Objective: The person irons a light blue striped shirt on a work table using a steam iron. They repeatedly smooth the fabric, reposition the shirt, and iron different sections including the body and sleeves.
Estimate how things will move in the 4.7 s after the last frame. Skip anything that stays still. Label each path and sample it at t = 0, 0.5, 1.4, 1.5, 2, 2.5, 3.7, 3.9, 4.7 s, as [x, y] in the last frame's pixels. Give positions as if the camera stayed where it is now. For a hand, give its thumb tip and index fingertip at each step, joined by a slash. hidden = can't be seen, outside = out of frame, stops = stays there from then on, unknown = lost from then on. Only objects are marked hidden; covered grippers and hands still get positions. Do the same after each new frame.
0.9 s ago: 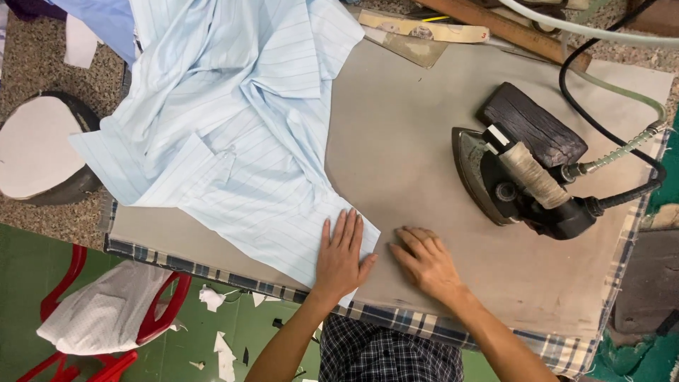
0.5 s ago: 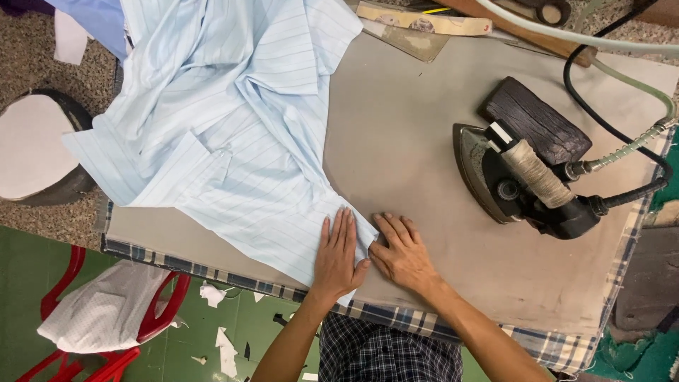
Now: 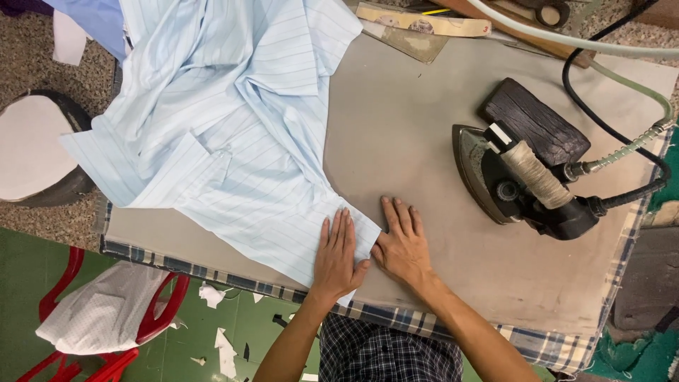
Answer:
black steam iron: [518, 180] [518, 180] [518, 180] [518, 180] [516, 181] [493, 235] [458, 171] [461, 206] [471, 264]
left hand: [372, 261]/[353, 217] [381, 263]/[371, 223] [385, 261]/[378, 223] [385, 263]/[377, 227] [385, 268]/[374, 228] [384, 271]/[373, 230] [385, 266]/[377, 224] stops
right hand: [368, 243]/[370, 221] [371, 247]/[376, 227] [379, 255]/[380, 232] [378, 254]/[379, 230] [503, 170]/[533, 161] [476, 227]/[503, 219] [427, 152]/[461, 145] [431, 194]/[463, 186] [448, 262]/[477, 255]

